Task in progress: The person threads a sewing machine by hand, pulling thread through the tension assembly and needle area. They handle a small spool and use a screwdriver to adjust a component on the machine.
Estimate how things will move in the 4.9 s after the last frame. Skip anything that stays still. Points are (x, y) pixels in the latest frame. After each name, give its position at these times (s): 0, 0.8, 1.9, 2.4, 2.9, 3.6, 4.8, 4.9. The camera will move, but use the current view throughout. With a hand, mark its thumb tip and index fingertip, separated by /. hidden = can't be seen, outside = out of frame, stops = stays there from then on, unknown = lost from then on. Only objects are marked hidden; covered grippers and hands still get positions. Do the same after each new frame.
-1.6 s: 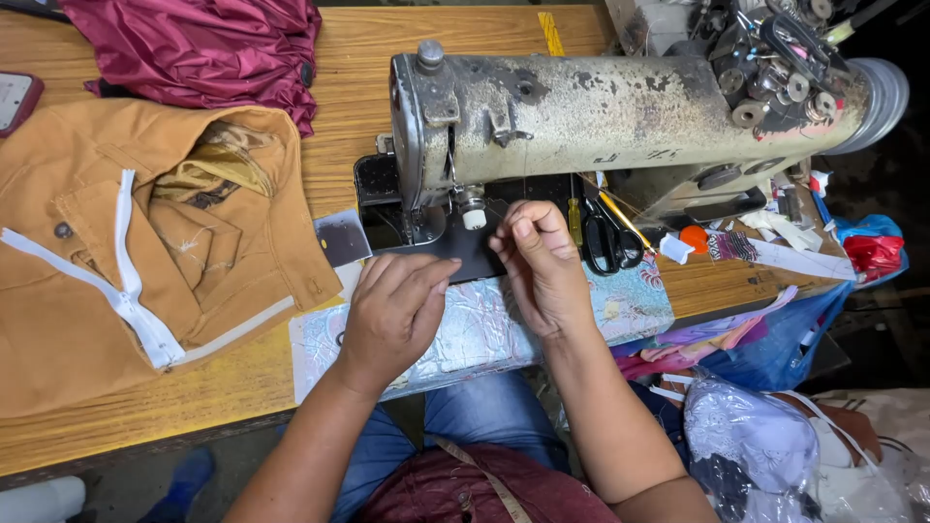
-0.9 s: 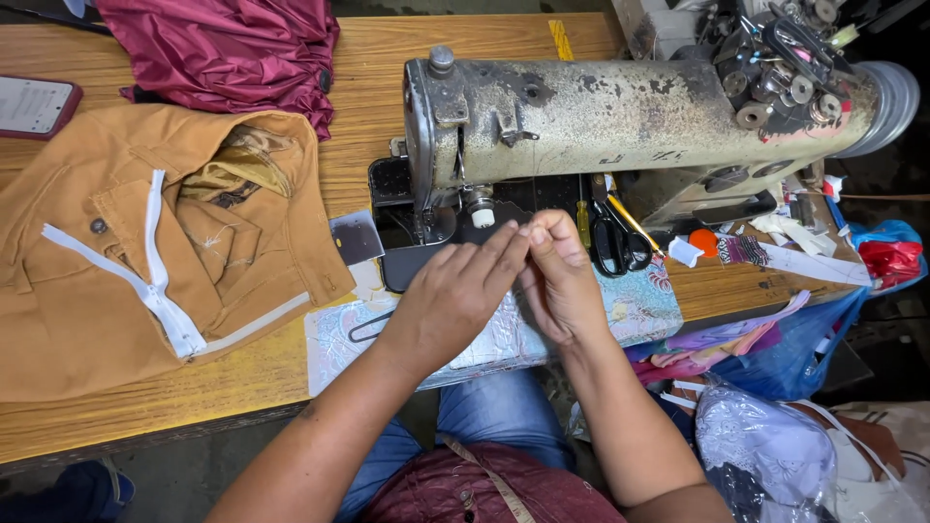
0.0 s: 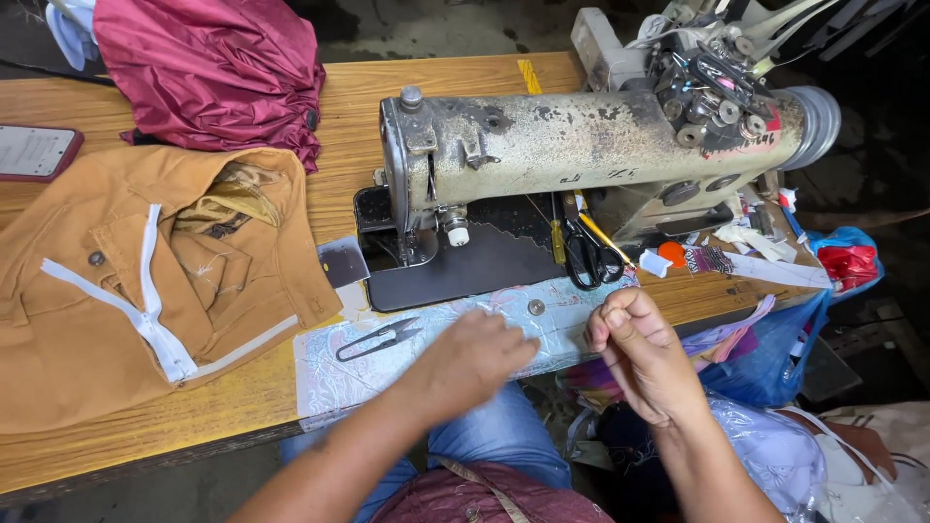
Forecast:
thin brown thread: (543, 221) (538, 231) (507, 228) (516, 224) (517, 219) (531, 219) hidden hidden
left hand: (521, 351)/(528, 354) (571, 368)/(613, 323) (542, 415)/(550, 369) (693, 399)/(694, 382) (599, 365)/(603, 361) (579, 425)/(575, 407) (534, 299)/(538, 303) (532, 296)/(538, 299)
right hand: (612, 311)/(612, 314) (598, 331)/(612, 356) (624, 375)/(627, 376) (710, 392)/(707, 391) (625, 356)/(627, 358) (589, 309)/(601, 316) (607, 299)/(605, 294) (577, 299)/(572, 291)

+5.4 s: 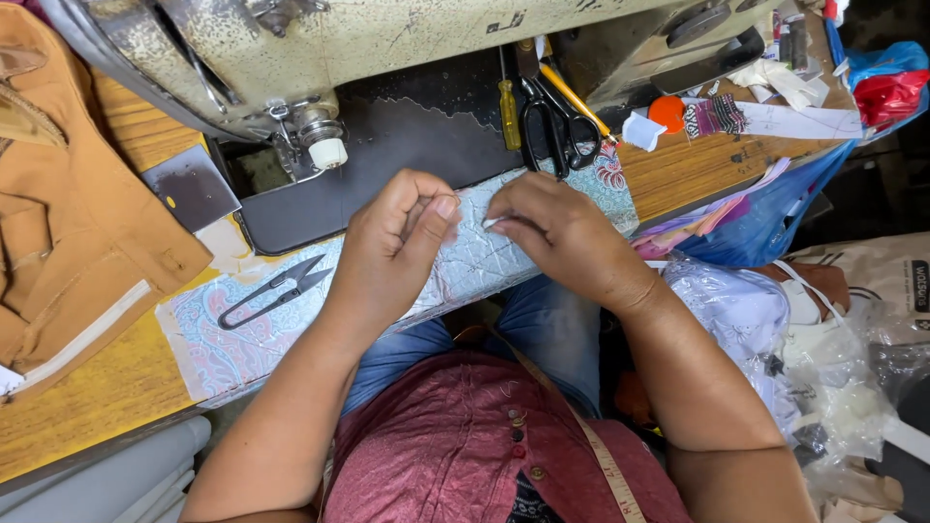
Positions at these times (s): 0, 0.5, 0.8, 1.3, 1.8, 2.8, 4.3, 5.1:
small metal bobbin: (491, 222) (529, 227) (525, 236) (521, 245) (518, 240) (504, 250) (513, 239) (511, 243)
thin brown thread: hidden (345, 183) (417, 120) (356, 138) (473, 91) (473, 68) hidden hidden
left hand: (448, 202)/(458, 210) (514, 239)/(522, 234) (530, 250)/(535, 230) (518, 240)/(526, 234) (493, 224)/(519, 217) (502, 234)/(520, 221) (502, 238)/(501, 238) (505, 242)/(496, 246)
right hand: (494, 223)/(489, 216) (539, 221)/(527, 202) (540, 231)/(526, 216) (522, 250)/(516, 218) (521, 249)/(515, 219) (511, 262)/(499, 235) (526, 245)/(510, 220) (523, 251)/(508, 223)

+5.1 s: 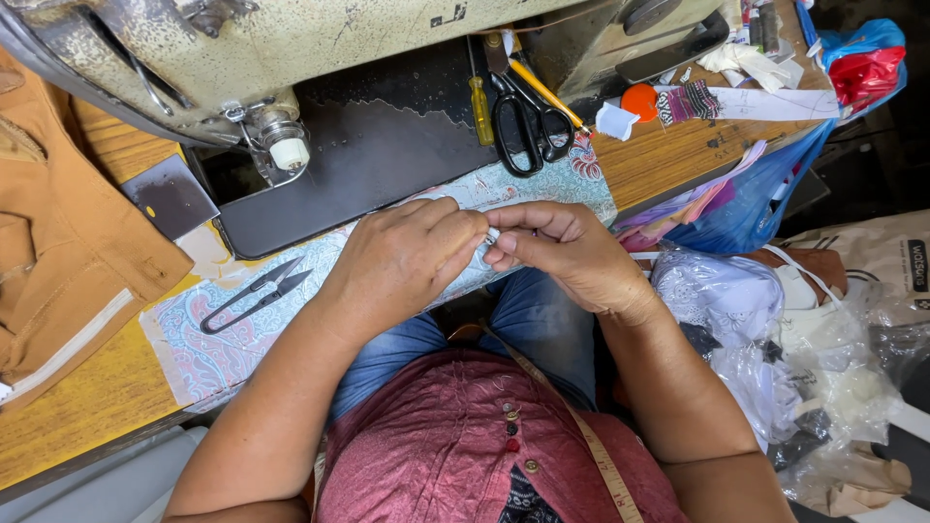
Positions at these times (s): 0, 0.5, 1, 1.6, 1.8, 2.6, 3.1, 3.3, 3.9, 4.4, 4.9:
small metal bobbin: (491, 237) (495, 233) (514, 215) (521, 216) (520, 223) (502, 243) (500, 246) (518, 233) (518, 224) (511, 256) (538, 225)
thin brown thread: hidden (380, 98) (378, 132) (382, 128) (399, 118) (414, 118) (417, 103) (368, 108) (419, 116) (432, 108) (361, 146)
left hand: (478, 235)/(471, 239) (476, 227)/(468, 230) (483, 230)/(472, 236) (514, 259)/(501, 264) (518, 261)/(503, 265) (495, 239)/(485, 244) (486, 232)/(473, 240) (486, 233)/(477, 242) (508, 253)/(495, 257) (492, 221)/(479, 225) (527, 266)/(510, 268)
right hand: (502, 244)/(487, 217) (507, 236)/(492, 213) (525, 216)/(507, 194) (532, 217)/(525, 196) (526, 225)/(527, 204) (501, 250)/(504, 223) (506, 250)/(503, 226) (526, 239)/(521, 216) (520, 232)/(530, 208) (521, 264)/(518, 238) (538, 235)/(545, 212)

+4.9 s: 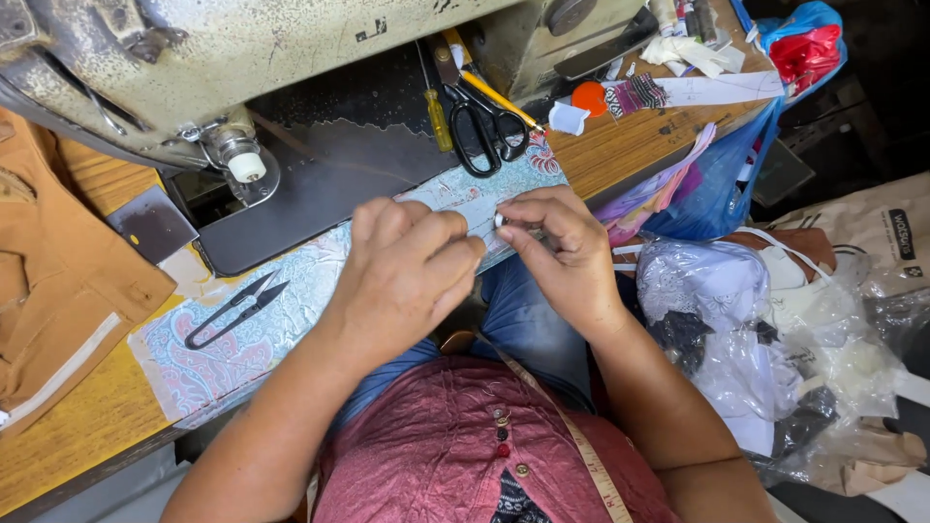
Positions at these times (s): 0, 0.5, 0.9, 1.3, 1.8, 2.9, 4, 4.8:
small metal bobbin: (498, 221) (520, 244) (515, 307) (548, 271) (582, 218) (507, 209) (559, 175) (536, 239)
thin brown thread: (320, 160) (348, 150) (403, 137) (378, 115) (344, 85) (343, 149) (357, 149) (330, 136)
left hand: (485, 257)/(470, 261) (500, 282)/(488, 283) (489, 307)/(480, 310) (506, 308)/(505, 306) (446, 329)/(449, 295) (492, 202)/(509, 195) (509, 252)/(522, 236) (429, 190)/(456, 198)
right hand: (499, 230)/(503, 208) (531, 252)/(530, 229) (520, 313)/(516, 295) (556, 284)/(568, 244) (601, 225)/(594, 183) (526, 232)/(560, 182) (573, 180)/(533, 171) (543, 250)/(523, 222)

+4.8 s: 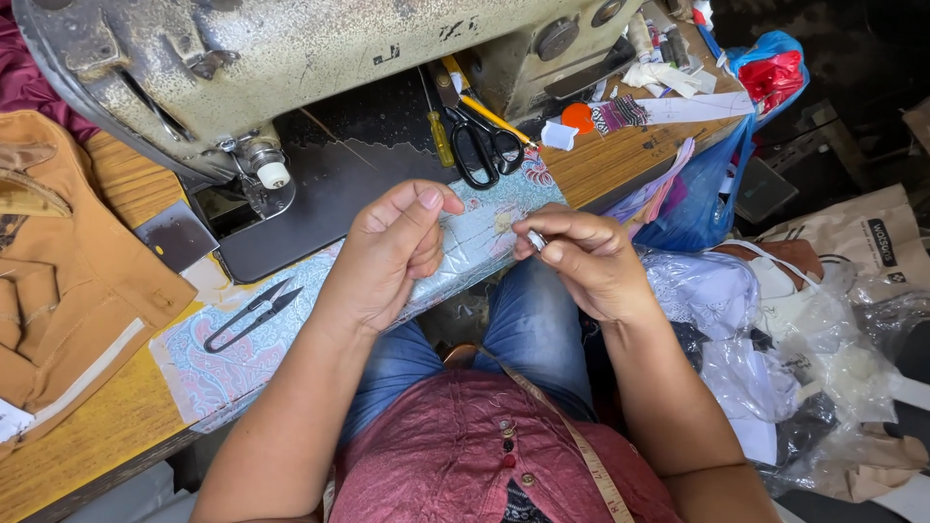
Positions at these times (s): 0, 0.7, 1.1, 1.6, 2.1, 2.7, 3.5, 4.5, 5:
small metal bobbin: (536, 240) (502, 224) (468, 252) (461, 224) (444, 249) (482, 204) (461, 258) (443, 248) (459, 257)
thin brown thread: (349, 148) (341, 173) (346, 193) (311, 174) (305, 174) (309, 166) (363, 156) (349, 157) (351, 161)
left hand: (438, 194)/(462, 203) (492, 279)/(509, 286) (434, 223)/(438, 234) (456, 261)/(457, 278) (421, 238)/(418, 248) (437, 267)/(440, 252) (461, 284)/(459, 248) (445, 261)/(450, 240) (463, 258)/(476, 245)
right hand: (543, 249)/(524, 225) (504, 239)/(499, 210) (470, 266)/(468, 232) (465, 236)/(459, 210) (449, 262)/(442, 229) (495, 216)/(462, 196) (480, 241)/(455, 258) (472, 247)/(460, 245) (489, 244)/(460, 255)

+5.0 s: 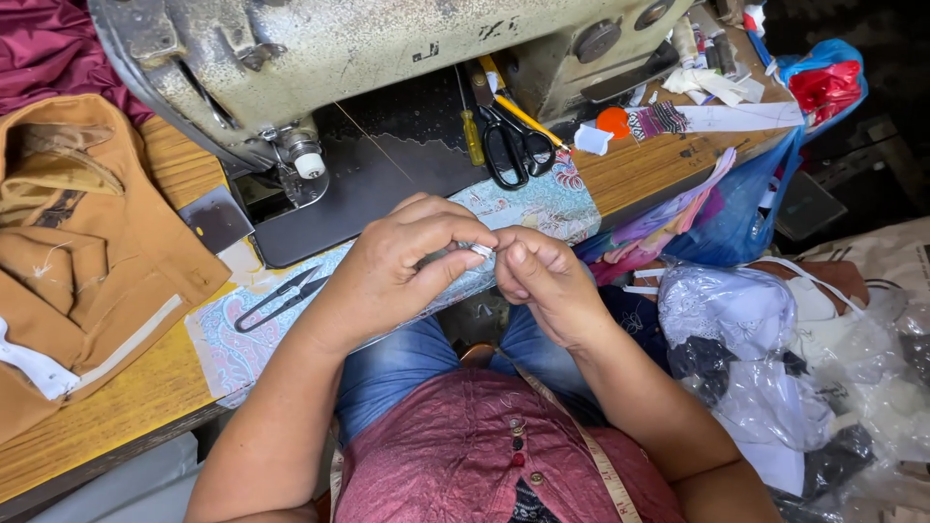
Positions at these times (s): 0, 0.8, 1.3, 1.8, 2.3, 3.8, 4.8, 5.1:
small metal bobbin: (481, 251) (590, 189) (591, 203) (569, 187) (577, 222) (640, 204) (743, 16) outside
yellow-handled screwdriver: (468, 121) (468, 121) (486, 155) (471, 356) (594, 232) (671, 205) (763, 9) outside
thin brown thread: (381, 151) (411, 149) (369, 120) (426, 141) (410, 143) hidden hidden hidden
left hand: (485, 253)/(498, 241) (463, 245)/(461, 235) (461, 169)/(480, 160) (484, 355)/(486, 330) (581, 249)/(586, 219) (591, 123)/(614, 169) (707, 33)/(690, 33) (690, 27)/(677, 24)
right hand: (512, 242)/(482, 251) (599, 197)/(572, 183) (598, 215)/(585, 194) (562, 205)/(580, 177) (574, 235)/(585, 210) (639, 218)/(675, 268) (749, 24)/(731, 29) (755, 4)/(723, 9)

